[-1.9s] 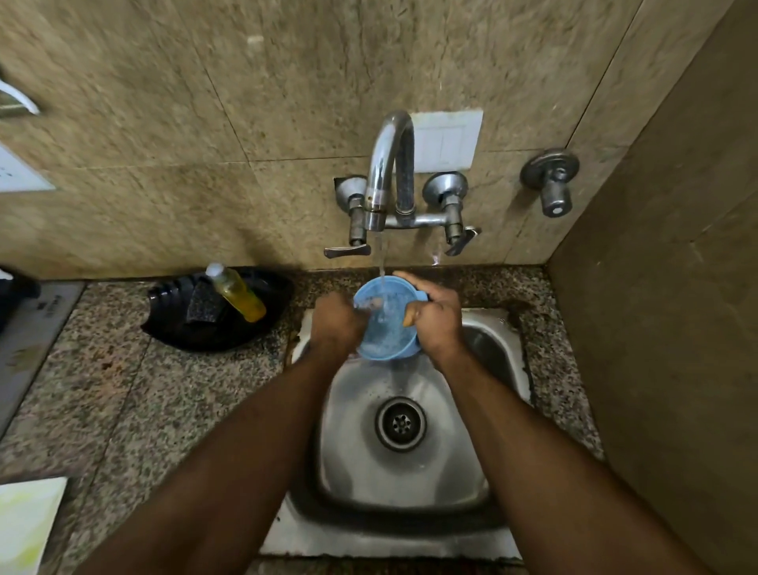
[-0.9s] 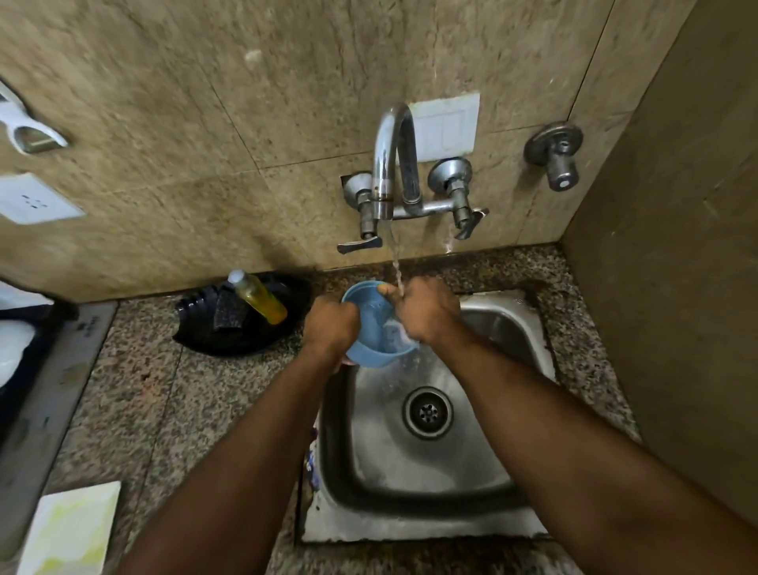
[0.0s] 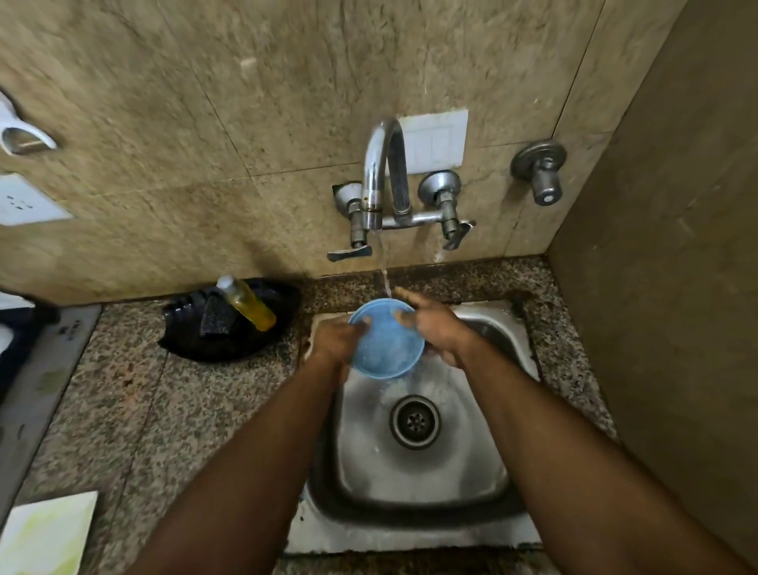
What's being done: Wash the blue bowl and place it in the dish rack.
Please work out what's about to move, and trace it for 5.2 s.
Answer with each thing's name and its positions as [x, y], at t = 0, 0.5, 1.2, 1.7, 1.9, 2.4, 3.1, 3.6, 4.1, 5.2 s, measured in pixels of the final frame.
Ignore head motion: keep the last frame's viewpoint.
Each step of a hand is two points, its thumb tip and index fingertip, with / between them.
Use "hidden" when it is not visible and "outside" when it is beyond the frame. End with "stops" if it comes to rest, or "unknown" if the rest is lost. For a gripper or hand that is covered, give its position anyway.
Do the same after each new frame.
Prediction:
blue plastic bowl: [386, 338] [409, 309] [395, 308] [391, 310] [381, 307] [362, 321] [377, 299] [400, 318] [383, 330] [394, 325]
left hand: [378, 320]/[372, 330] [394, 323]/[388, 312] [346, 297]/[386, 318] [357, 291]/[385, 303] [366, 302]/[368, 302] [348, 287]/[352, 292] [373, 313]/[371, 305] [375, 325]/[381, 324] [363, 291]/[372, 314] [360, 265]/[393, 281]
right hand: [394, 312]/[390, 299] [433, 299]/[428, 284] [415, 322]/[397, 272] [415, 302]/[408, 273] [400, 292]/[394, 290] [388, 359]/[377, 342] [407, 327]/[406, 321] [432, 349]/[421, 349] [400, 300]/[399, 284] [384, 266]/[386, 287]

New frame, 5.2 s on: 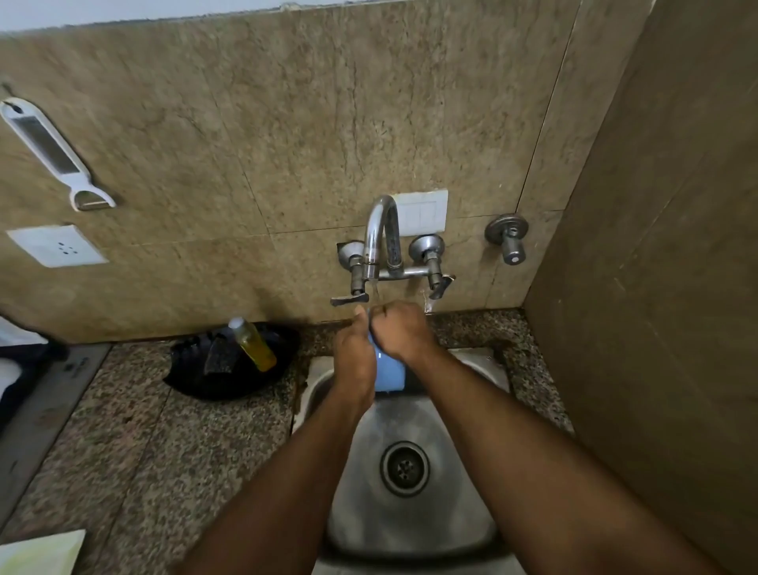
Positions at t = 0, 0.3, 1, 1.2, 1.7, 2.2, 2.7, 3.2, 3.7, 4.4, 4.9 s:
blue plastic bowl: [386, 362] [368, 370] [386, 362] [369, 366] [370, 363] [377, 368] [359, 347] [375, 364] [399, 327] [382, 339] [396, 346]
left hand: [359, 308]/[386, 323] [346, 311]/[373, 319] [369, 306]/[393, 322] [354, 300]/[380, 317] [358, 305]/[382, 318] [355, 309]/[374, 318] [335, 333]/[358, 338] [343, 336]/[370, 344] [357, 315]/[350, 325] [358, 334]/[362, 338] [372, 345]/[377, 340]
right hand: [378, 311]/[380, 329] [361, 333]/[362, 328] [378, 299]/[381, 320] [368, 323]/[367, 322] [369, 322]/[371, 325] [367, 309]/[366, 328] [366, 329]/[373, 313] [378, 312]/[390, 317] [433, 303]/[399, 305] [436, 307]/[428, 284] [422, 352]/[414, 346]

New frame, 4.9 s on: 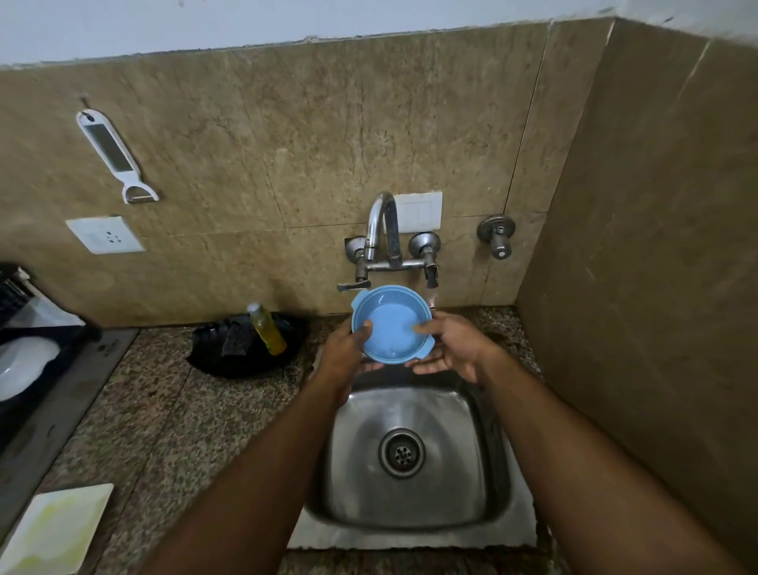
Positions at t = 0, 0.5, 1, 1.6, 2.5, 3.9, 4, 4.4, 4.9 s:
blue plastic bowl: [392, 324] [393, 316] [393, 302] [397, 297] [379, 340] outside outside outside outside
left hand: [371, 321]/[376, 319] [363, 302]/[373, 320] [385, 303]/[379, 310] [390, 301]/[384, 307] [380, 349]/[361, 343] outside outside outside outside
right hand: [414, 328]/[409, 326] [419, 343]/[418, 291] [412, 344]/[413, 270] [411, 338]/[419, 263] [401, 315]/[399, 328] outside outside outside outside

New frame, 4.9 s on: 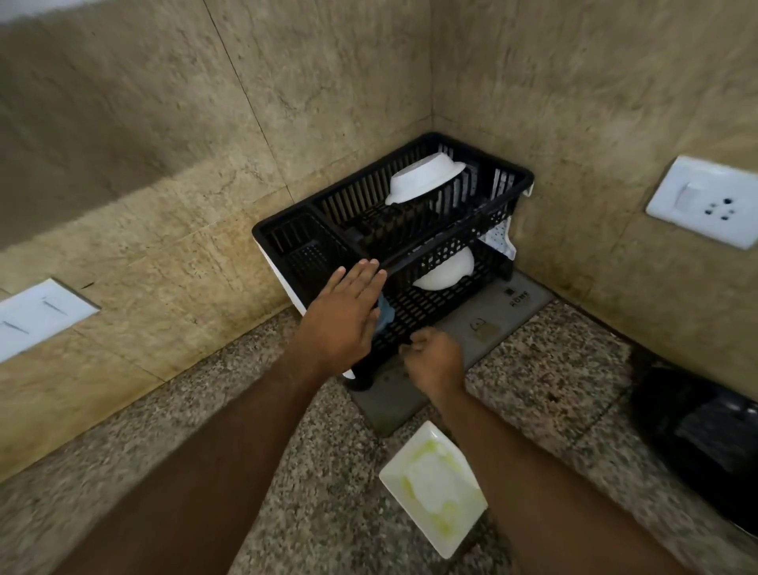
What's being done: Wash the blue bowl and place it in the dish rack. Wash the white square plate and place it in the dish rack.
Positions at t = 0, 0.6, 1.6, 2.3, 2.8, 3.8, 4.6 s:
white square plate: [435, 487] [459, 501] outside outside outside outside outside
left hand: [375, 307]/[381, 269] [430, 483]/[411, 472] outside outside outside outside outside
right hand: [404, 346]/[411, 345] [509, 498]/[511, 491] unknown

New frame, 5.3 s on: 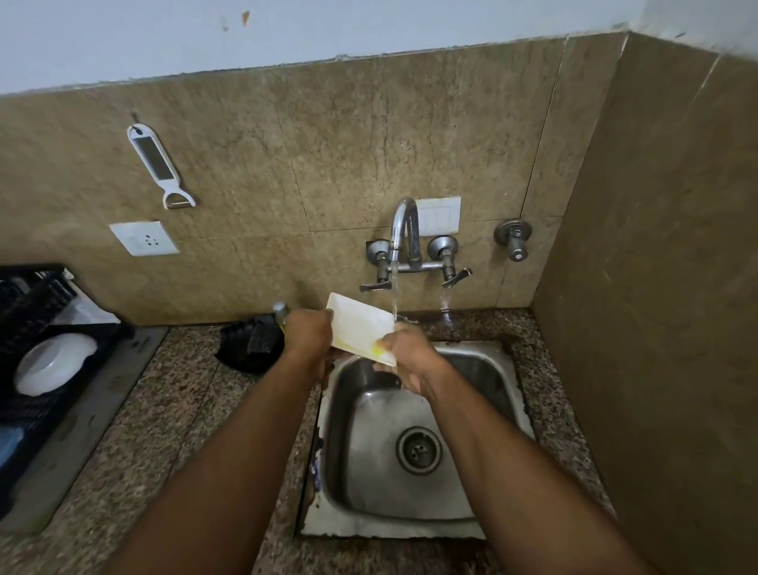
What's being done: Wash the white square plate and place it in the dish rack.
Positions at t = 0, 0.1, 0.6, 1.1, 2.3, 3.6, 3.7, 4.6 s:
white square plate: [361, 330] [363, 332] [358, 315] [359, 299] [372, 318] [398, 348] [393, 353] [407, 350]
left hand: [332, 314]/[336, 318] [333, 321]/[338, 326] [329, 318]/[336, 332] [332, 309]/[342, 318] [362, 329]/[360, 320] [382, 352]/[389, 349] [391, 358]/[394, 354] [418, 358]/[391, 328]
right hand: [379, 343]/[373, 334] [384, 339]/[377, 335] [388, 313]/[379, 323] [389, 317]/[385, 314] [403, 304]/[405, 314] [392, 369]/[405, 342] [398, 354]/[414, 327] [425, 341]/[425, 338]

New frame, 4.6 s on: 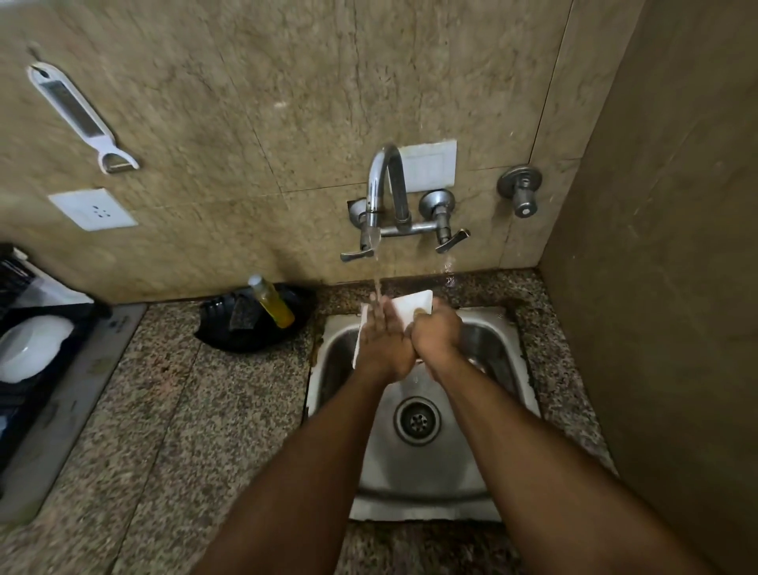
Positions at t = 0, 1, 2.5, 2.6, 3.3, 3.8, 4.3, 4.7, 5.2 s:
white square plate: [398, 325] [384, 325] [366, 334] [373, 332] [388, 318] [394, 326] [370, 319] [381, 308] [391, 331]
left hand: [410, 333]/[380, 300] [347, 282]/[346, 313] [360, 323]/[345, 326] [365, 321]/[352, 322] [380, 304]/[389, 308] [378, 285]/[385, 304] [366, 291]/[358, 294] [360, 292]/[360, 286] [355, 314]/[365, 315]
right hand: [417, 315]/[418, 311] [409, 308]/[412, 295] [385, 288]/[403, 317] [395, 284]/[409, 318] [401, 351]/[389, 318] [389, 302]/[400, 270] [384, 312]/[380, 261] [397, 297]/[395, 275] [405, 316]/[404, 303]

